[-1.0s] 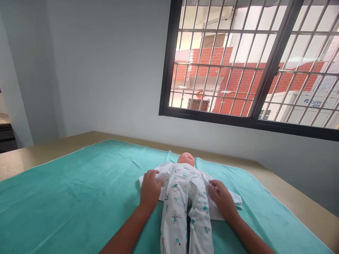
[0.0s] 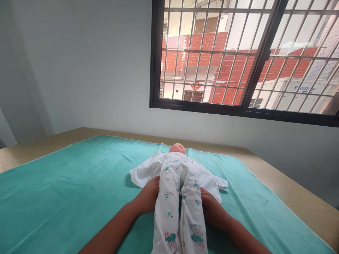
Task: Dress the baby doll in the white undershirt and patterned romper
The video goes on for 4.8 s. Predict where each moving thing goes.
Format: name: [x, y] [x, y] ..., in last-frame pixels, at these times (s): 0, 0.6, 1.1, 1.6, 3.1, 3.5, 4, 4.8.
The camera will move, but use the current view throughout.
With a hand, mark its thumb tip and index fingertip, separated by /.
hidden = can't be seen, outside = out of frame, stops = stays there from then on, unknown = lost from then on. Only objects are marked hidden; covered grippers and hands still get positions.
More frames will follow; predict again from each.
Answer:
white patterned baby shirt: [177, 162] [177, 163] [176, 165] [176, 166] [176, 169] [177, 170] [180, 175] [181, 174]
left hand: [169, 196]/[174, 187] [167, 199]/[168, 196] [156, 205]/[156, 207] [155, 201]/[150, 207] [139, 168]/[137, 172] [179, 174]/[179, 177] [182, 157]/[181, 159] [184, 149]/[183, 148]
right hand: [188, 203]/[184, 205] [187, 212]/[184, 213] [193, 210]/[187, 217] [203, 214]/[194, 216] [218, 180]/[220, 186] [210, 183]/[207, 181] [211, 184]/[207, 179] [209, 186]/[204, 178]

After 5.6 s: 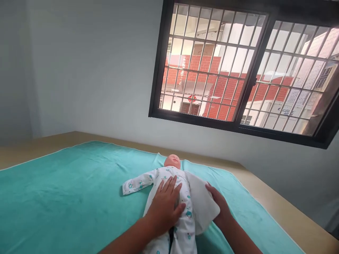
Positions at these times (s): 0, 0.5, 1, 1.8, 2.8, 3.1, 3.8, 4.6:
white patterned baby shirt: [171, 183] [167, 182] [170, 183] [174, 184] [171, 191] [171, 192] [171, 191] [174, 187]
left hand: [183, 206]/[184, 185] [175, 226]/[178, 196] [170, 207]/[172, 210] [173, 207]/[169, 217] [129, 175]/[125, 172] [124, 174]/[121, 168] [125, 181]/[127, 173] [169, 215]/[175, 211]
right hand: [205, 184]/[200, 183] [172, 203]/[171, 205] [172, 222]/[172, 197] [181, 216]/[173, 211] [220, 197]/[221, 198] [223, 196]/[223, 197] [225, 192]/[225, 192] [186, 219]/[189, 227]

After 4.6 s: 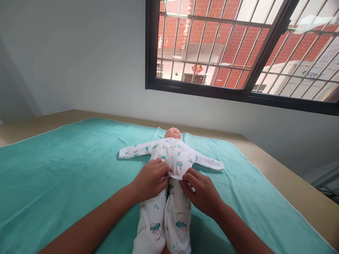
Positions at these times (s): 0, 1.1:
left hand: [166, 179]/[173, 176] [173, 192]/[178, 195]
right hand: [183, 182]/[185, 187] outside/[191, 253]

